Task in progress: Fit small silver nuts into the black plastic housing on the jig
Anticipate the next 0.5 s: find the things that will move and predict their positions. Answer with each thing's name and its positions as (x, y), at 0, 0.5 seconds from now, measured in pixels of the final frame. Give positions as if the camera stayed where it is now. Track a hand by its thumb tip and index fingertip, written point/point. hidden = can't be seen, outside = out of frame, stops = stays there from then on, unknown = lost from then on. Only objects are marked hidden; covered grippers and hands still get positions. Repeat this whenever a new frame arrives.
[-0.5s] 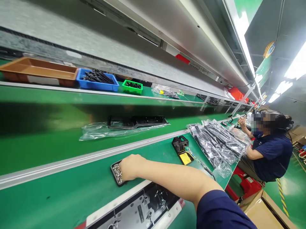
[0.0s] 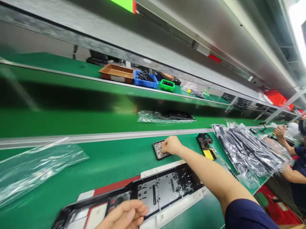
right hand: (154, 150)/(161, 148) (143, 220)/outside

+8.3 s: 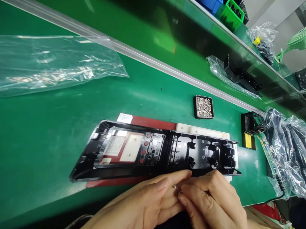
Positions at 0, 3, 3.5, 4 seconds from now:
right hand: (194, 183)/(184, 191) (229, 177)/(217, 166) (239, 184)/(230, 175) (243, 177)/(237, 168)

